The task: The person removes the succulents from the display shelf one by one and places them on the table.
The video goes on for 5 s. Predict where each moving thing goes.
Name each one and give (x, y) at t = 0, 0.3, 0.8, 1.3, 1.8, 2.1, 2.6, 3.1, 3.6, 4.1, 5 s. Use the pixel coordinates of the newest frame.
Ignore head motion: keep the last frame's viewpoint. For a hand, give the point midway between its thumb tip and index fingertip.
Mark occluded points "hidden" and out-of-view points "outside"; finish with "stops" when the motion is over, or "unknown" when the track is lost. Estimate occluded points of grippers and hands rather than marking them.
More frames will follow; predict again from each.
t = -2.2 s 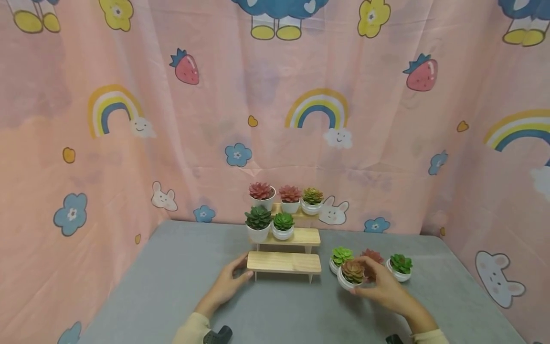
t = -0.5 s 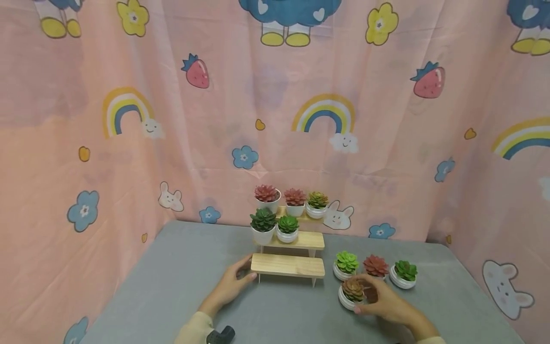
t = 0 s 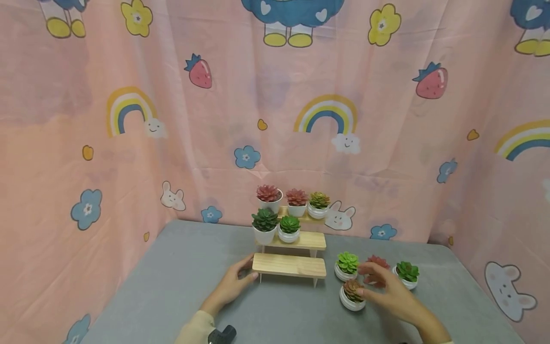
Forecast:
small green succulent in round white pot: (289, 228) (289, 228) (289, 228) (289, 228) (289, 228) (289, 228) (290, 228) (293, 228) (297, 230) (307, 234) (359, 257)
right hand: (362, 274) (354, 265) (319, 241) (305, 229) (301, 228) (299, 228) (298, 228) (300, 228) (304, 229) (313, 233) (363, 253)

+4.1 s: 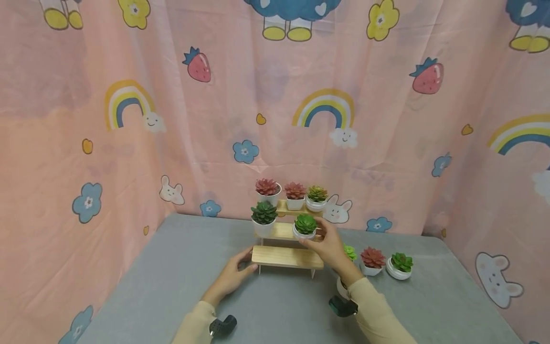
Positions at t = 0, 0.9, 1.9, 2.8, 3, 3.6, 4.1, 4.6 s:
small green succulent in round white pot: (305, 227) (355, 248) (381, 273) (381, 285) stops
right hand: (311, 226) (360, 245) (385, 270) (384, 281) stops

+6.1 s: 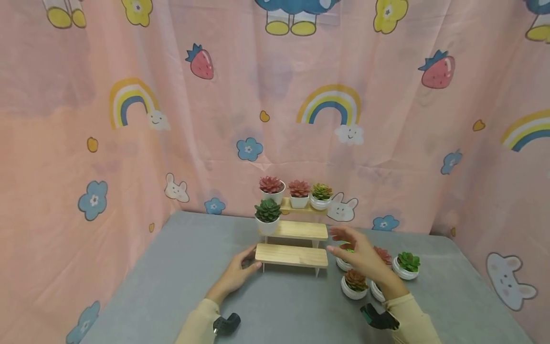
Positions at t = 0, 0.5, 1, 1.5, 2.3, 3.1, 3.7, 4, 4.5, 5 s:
large dark green succulent in tall white pot: (267, 216) (267, 216) (267, 216) (268, 216) (269, 217) (282, 227) (294, 233) (306, 240) (324, 248) (349, 253)
right hand: (334, 236) (299, 223) (283, 216) (277, 214) (276, 216) (289, 225) (301, 232) (315, 238) (337, 244) (362, 250)

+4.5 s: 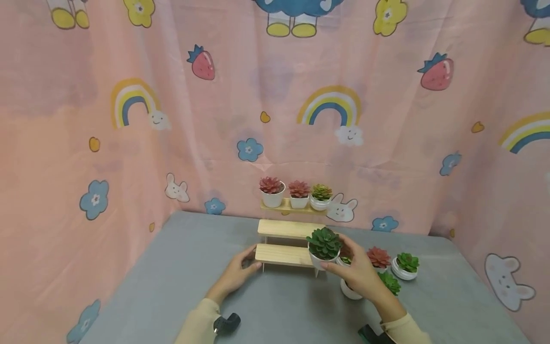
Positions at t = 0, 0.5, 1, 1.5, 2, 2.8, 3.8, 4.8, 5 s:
large dark green succulent in tall white pot: (324, 248) (348, 253) (378, 260) (403, 270) (429, 276) (424, 290) (421, 289) (426, 290) (426, 290)
right hand: (336, 244) (361, 250) (391, 256) (415, 264) (444, 269) (437, 285) (432, 284) (437, 269) (437, 266)

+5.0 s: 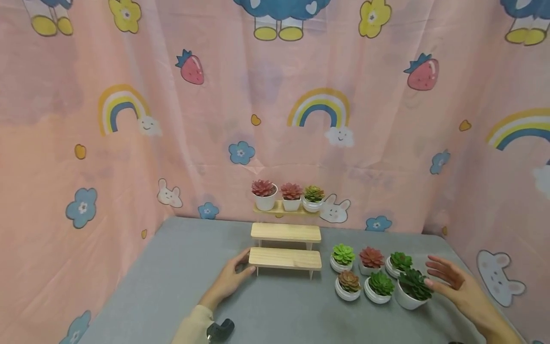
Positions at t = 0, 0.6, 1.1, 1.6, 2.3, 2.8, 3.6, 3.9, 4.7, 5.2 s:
yellow-green succulent in round white pot: (313, 198) (313, 198) (313, 198) (313, 198) (313, 198) (313, 198) (313, 199) (314, 198) (327, 206) (333, 216)
right hand: (430, 264) (426, 261) (407, 248) (372, 235) (343, 218) (330, 206) (321, 198) (319, 199) (333, 206) (339, 215)

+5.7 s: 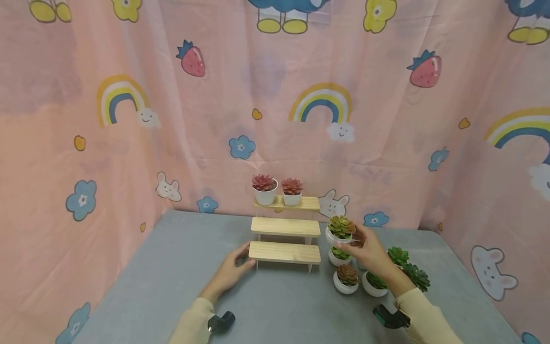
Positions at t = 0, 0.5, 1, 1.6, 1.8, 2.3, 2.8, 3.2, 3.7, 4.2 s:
yellow-green succulent in round white pot: (340, 230) (348, 244) (349, 271) (357, 303) (357, 308) stops
right hand: (345, 229) (353, 242) (353, 265) (362, 298) (361, 301) (360, 304) (360, 305) (362, 305) (368, 286) (350, 247)

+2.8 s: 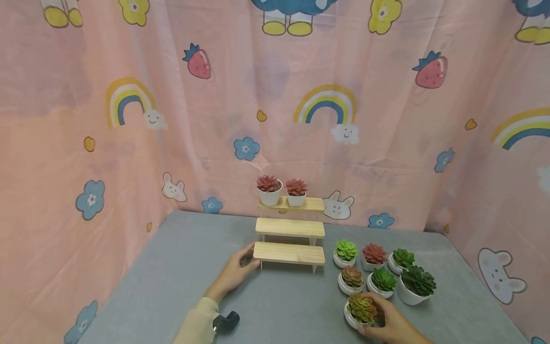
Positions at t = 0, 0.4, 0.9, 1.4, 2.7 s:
right hand: (365, 307) (367, 306) (373, 288) (354, 248) (317, 193)

